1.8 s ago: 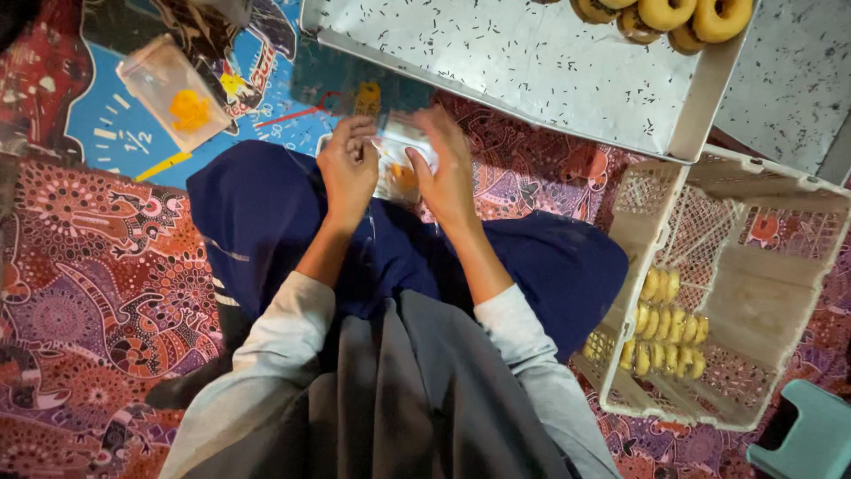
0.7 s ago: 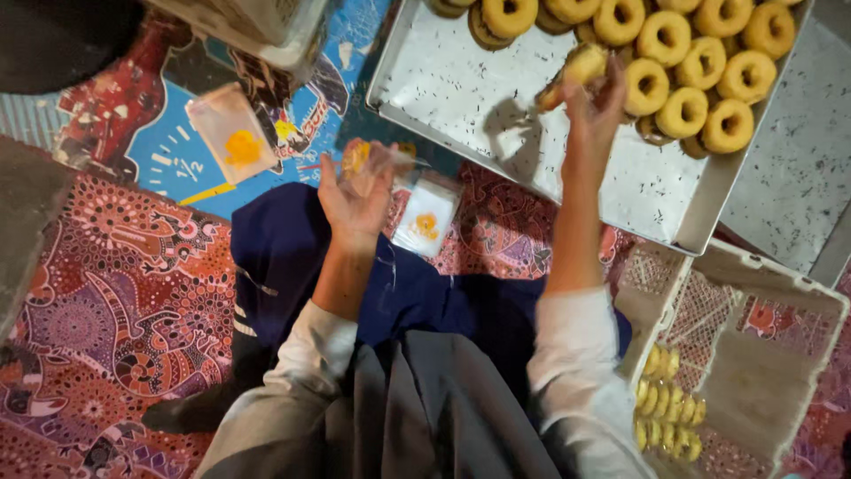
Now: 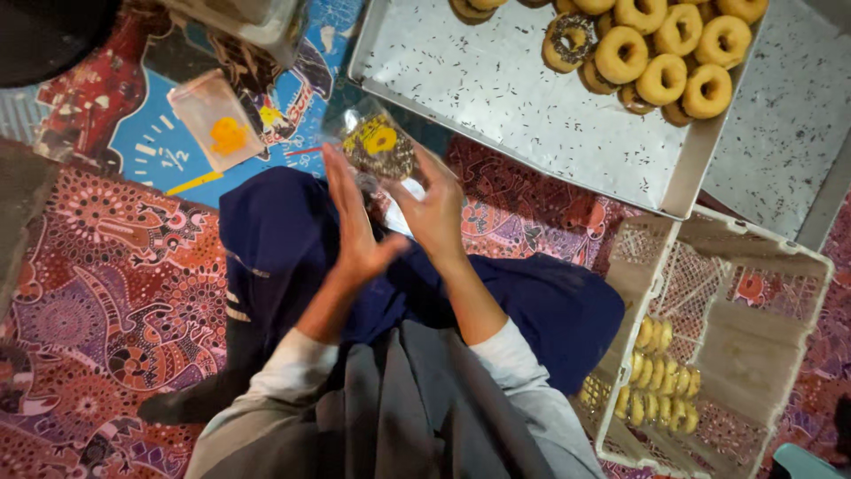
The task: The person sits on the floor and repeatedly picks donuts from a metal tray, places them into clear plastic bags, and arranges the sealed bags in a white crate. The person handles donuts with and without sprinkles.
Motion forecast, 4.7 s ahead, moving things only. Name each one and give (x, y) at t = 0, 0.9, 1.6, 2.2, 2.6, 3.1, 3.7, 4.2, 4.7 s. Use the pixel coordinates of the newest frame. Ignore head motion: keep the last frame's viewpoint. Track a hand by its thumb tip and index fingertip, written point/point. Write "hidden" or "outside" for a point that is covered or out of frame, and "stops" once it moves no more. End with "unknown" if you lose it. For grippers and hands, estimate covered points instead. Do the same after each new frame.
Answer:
chocolate sprinkle donut: (382, 150) (312, 252) (317, 252) (403, 208) (421, 214) (444, 222) (471, 232) stops
chocolate sprinkle donut: (569, 43) (569, 43) (569, 43) (569, 43) (569, 43) (569, 43) (569, 43) (545, 38) (372, 153)
clear plastic bag with yellow logo: (375, 141) (313, 250) (318, 248) (403, 209) (421, 215) (444, 222) (471, 232) stops
clear plastic bag with yellow logo: hidden hidden hidden hidden hidden (383, 190) (406, 136) (362, 130) (361, 135)
left hand: (402, 230)/(357, 164) (313, 241)/(314, 230) (286, 239)/(297, 237) (379, 208)/(373, 210) (392, 120)/(387, 121) (372, 174)/(369, 168) (396, 162)/(361, 113) (343, 121)/(347, 113) (315, 122)/(335, 105)
right hand: (384, 183)/(404, 139) (329, 204)/(318, 180) (330, 223)/(329, 223) (405, 202)/(418, 185) (467, 205)/(477, 191) (385, 173)/(386, 164) (407, 192)/(405, 161) (528, 64)/(568, 47) (380, 182)/(391, 133)

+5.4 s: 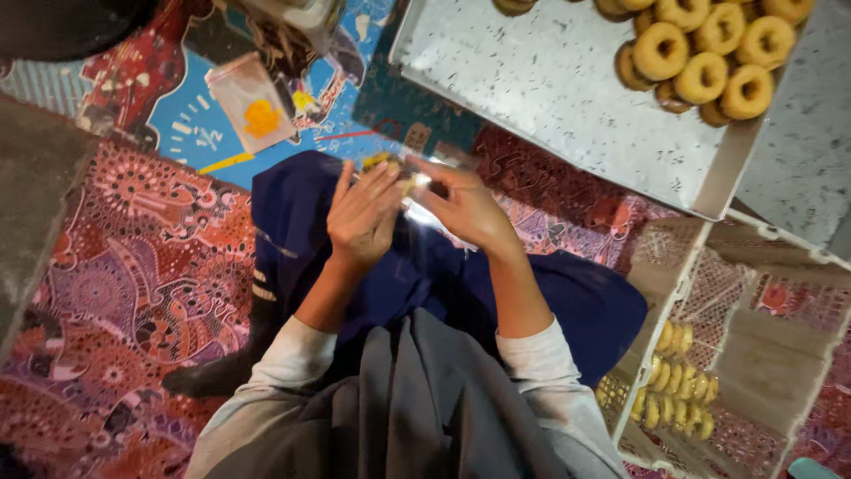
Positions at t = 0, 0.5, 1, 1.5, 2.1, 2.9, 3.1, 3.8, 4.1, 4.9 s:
chocolate sprinkle donut: (387, 173) (352, 219) (373, 221) (382, 252) (357, 226) (489, 222) (491, 223) (498, 224) stops
chocolate sprinkle donut: (661, 51) (661, 51) (661, 51) hidden hidden hidden hidden hidden hidden (468, 102)
clear plastic bag with yellow logo: (387, 173) (354, 218) (374, 223) (377, 249) (355, 224) (488, 224) (490, 224) (498, 225) stops
clear plastic bag with yellow logo: hidden (453, 183) (453, 183) (453, 183) (453, 183) (454, 183) (468, 178) (460, 134) (424, 115) (454, 92)
left hand: (399, 194)/(401, 178) (343, 199)/(350, 197) (347, 213)/(336, 194) (346, 246)/(348, 242) (345, 221)/(333, 236) (449, 174)/(456, 166) (463, 161)/(459, 126) (443, 117)/(429, 97) (374, 92)/(411, 103) (480, 171)/(437, 125)
right hand: (411, 188)/(405, 154) (363, 212)/(354, 191) (384, 224)/(377, 195) (378, 226)/(374, 222) (388, 235)/(389, 242) (501, 180)/(519, 169) (476, 168)/(476, 157) (476, 172)/(474, 162) unknown

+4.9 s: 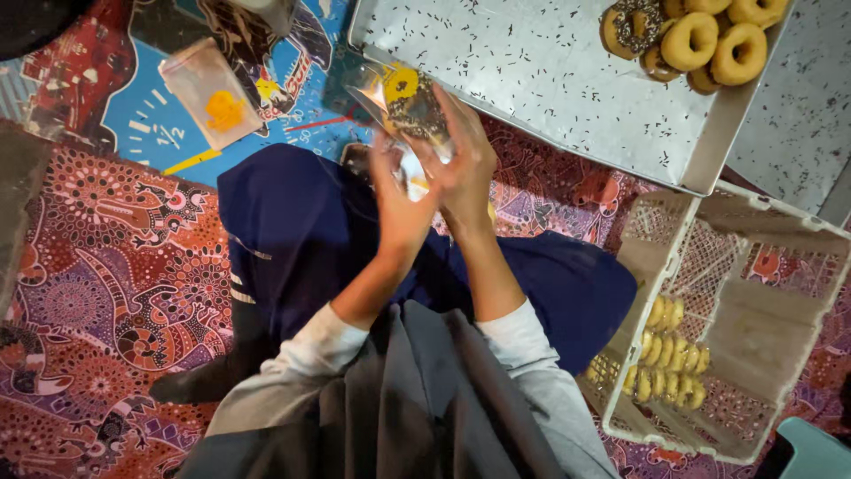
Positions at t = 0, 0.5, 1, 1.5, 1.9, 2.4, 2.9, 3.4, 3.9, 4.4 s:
chocolate sprinkle donut: (475, 218) (475, 218) (475, 218) (475, 218) (475, 218) (496, 217) (515, 216) (693, 308) (696, 323) (696, 323)
chocolate sprinkle donut: (479, 218) (479, 218) (479, 218) (479, 218) (479, 218) (497, 214) (514, 211) (709, 312) (707, 328) (707, 328)
chocolate sprinkle donut: (414, 106) (323, 235) (317, 246) (324, 236) (307, 201) (459, 210) (515, 205) (721, 317) (719, 334) (719, 334)
clear plastic bag with yellow logo: (475, 218) (475, 218) (475, 218) (475, 218) (475, 218) (496, 217) (515, 216) (693, 308) (696, 323) (696, 323)
clear plastic bag with yellow logo: (479, 218) (479, 218) (479, 218) (479, 218) (479, 218) (497, 214) (514, 211) (709, 312) (707, 328) (707, 328)
clear plastic bag with yellow logo: (399, 96) (328, 228) (320, 241) (327, 228) (308, 200) (456, 209) (513, 204) (721, 317) (719, 334) (719, 334)
clear plastic bag with yellow logo: (426, 179) (426, 179) (426, 179) (426, 179) (426, 179) (426, 179) (426, 179) (423, 178) (505, 195) (488, 185)
left hand: (441, 172)/(394, 125) (305, 209)/(318, 203) (313, 224)/(321, 216) (275, 212)/(286, 198) (273, 227)/(285, 234) (425, 214)/(417, 212) (483, 201)/(485, 199) (397, 155)/(405, 143) (477, 205)/(496, 196) (451, 165)/(454, 158)
right hand: (408, 145)/(436, 89) (344, 208)/(343, 199) (325, 201)/(309, 177) (345, 228)/(336, 209) (344, 201)/(346, 203) (463, 203)/(468, 199) (517, 214)/(522, 193) (696, 309)/(743, 318) (546, 220)/(558, 196) (485, 187)/(485, 166)

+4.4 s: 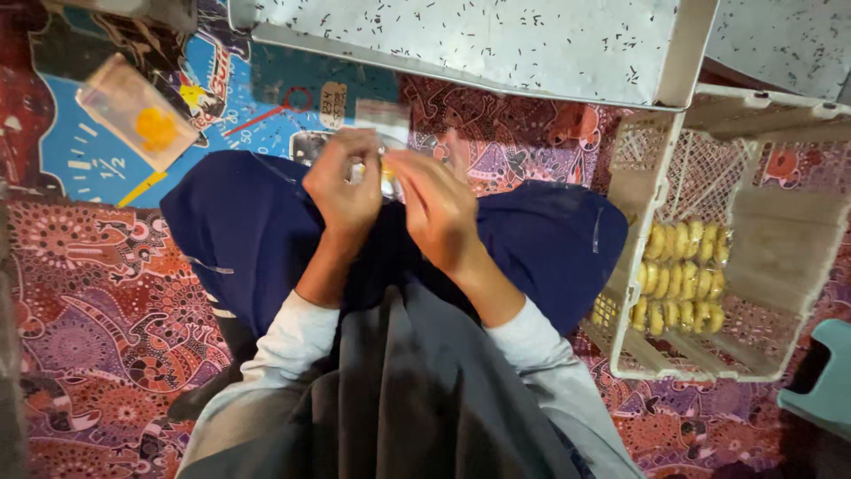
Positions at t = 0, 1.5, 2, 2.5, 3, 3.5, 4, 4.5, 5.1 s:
chocolate sprinkle donut: hidden (298, 109) (270, 204) (269, 271) (288, 243) (301, 256) (356, 198) (440, 186) (438, 180)
clear plastic bag with yellow logo: (379, 168) (262, 103) (259, 211) (251, 273) (277, 241) (294, 254) (354, 199) (440, 186) (438, 180)
clear plastic bag with yellow logo: hidden hidden hidden (392, 171) (392, 171) (392, 171) (392, 171) (399, 176) (375, 187)
left hand: (372, 147)/(370, 140) (259, 128)/(286, 94) (277, 236)/(278, 231) (244, 251)/(250, 241) (239, 259)/(233, 246) (260, 247)/(269, 244) (331, 216)/(324, 218) (390, 163)/(396, 152) (368, 162)/(361, 151)
right hand: (401, 165)/(392, 143) (302, 151)/(306, 92) (303, 216)/(293, 183) (256, 268)/(232, 251) (316, 256)/(303, 223) (298, 223)/(282, 226) (375, 188)/(380, 177) (434, 144)/(446, 131) (381, 172)/(372, 143)

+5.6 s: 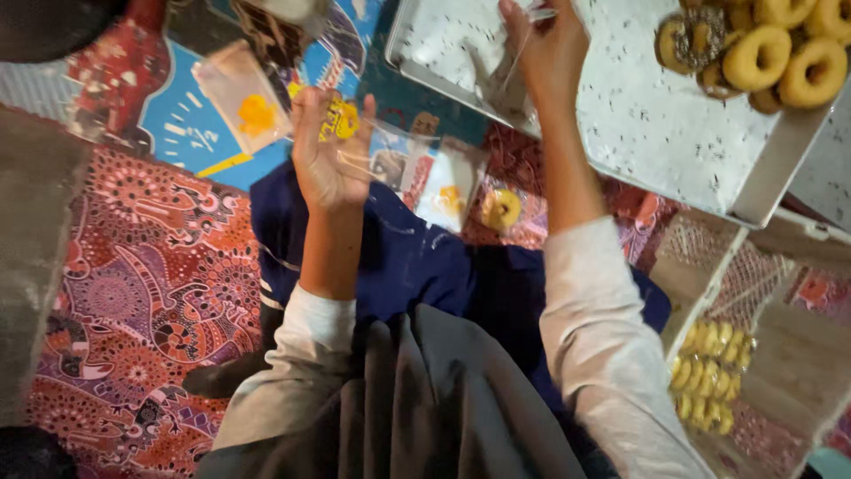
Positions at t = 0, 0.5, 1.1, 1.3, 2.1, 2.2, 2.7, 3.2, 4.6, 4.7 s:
chocolate sprinkle donut: hidden (446, 122) (360, 175) (356, 233) (356, 244) (355, 224) (339, 243) (359, 249) hidden hidden
clear plastic bag with yellow logo: (339, 122) (318, 95) (357, 176) (355, 232) (358, 231) (355, 216) (336, 232) (359, 242) hidden hidden
left hand: (309, 106)/(316, 106) (269, 95)/(308, 70) (406, 240)/(386, 205) (334, 240)/(342, 235) (322, 227)/(322, 215) (323, 223)/(321, 209) (308, 233)/(309, 217) (325, 231)/(334, 227) (462, 162)/(451, 129) (447, 152)/(442, 120)
right hand: (504, 19)/(522, 25) (449, 144)/(465, 93) (392, 205)/(376, 156) (371, 230)/(367, 212) (400, 163)/(392, 138) (392, 203)/(387, 183) (407, 205)/(406, 168) (374, 218)/(359, 210) (475, 161)/(478, 151) (473, 168)/(478, 155)

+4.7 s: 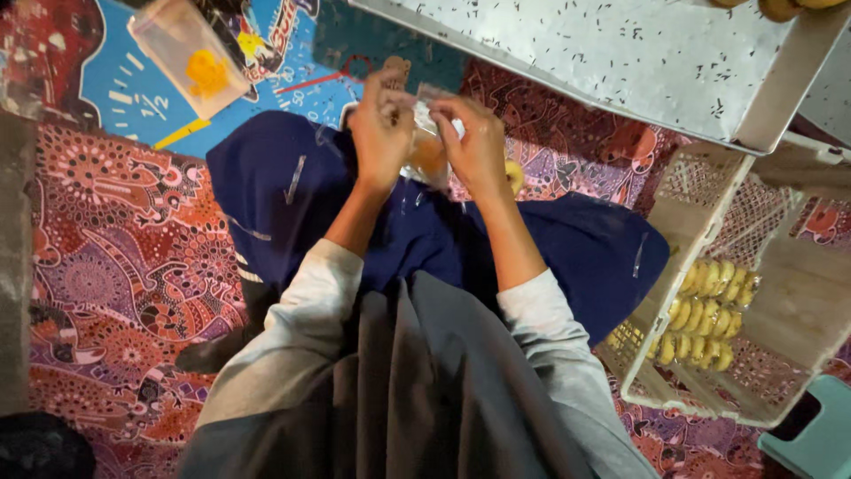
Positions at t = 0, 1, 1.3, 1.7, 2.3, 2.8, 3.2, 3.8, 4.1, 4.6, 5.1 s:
chocolate sprinkle donut: hidden (490, 188) (490, 188) (490, 188) (490, 188) (490, 188) (490, 188) (490, 188) (490, 188) (499, 182) (507, 176)
chocolate sprinkle donut: hidden outside (380, 58) (315, 52) (297, 191) (297, 209) (306, 211) (317, 213) (277, 169) (484, 175) (502, 163)
clear plastic bag with yellow logo: hidden (490, 188) (490, 188) (490, 188) (490, 188) (490, 188) (490, 188) (490, 188) (490, 188) (499, 182) (507, 176)
clear plastic bag with yellow logo: (422, 144) (177, 36) (213, 35) (258, 53) (240, 211) (240, 226) (239, 222) (279, 217) (252, 186) (483, 184) (520, 168)
left hand: (408, 107)/(397, 69) (184, 49)/(218, 32) (213, 56)/(241, 19) (319, 74)/(309, 34) (272, 183)/(277, 175) (270, 176)/(289, 168) (288, 178)/(286, 169) (259, 189)/(288, 180) (249, 206)/(257, 214) (444, 186)/(442, 182) (478, 171)/(479, 181)
right hand: (437, 123)/(441, 107) outside (383, 85)/(399, 7) (329, 95)/(341, 22) (310, 170)/(312, 166) (294, 194)/(305, 193) (289, 161)/(262, 137) (330, 183)/(318, 176) (329, 174)/(331, 176) (492, 170)/(487, 159) (501, 171)/(500, 161)

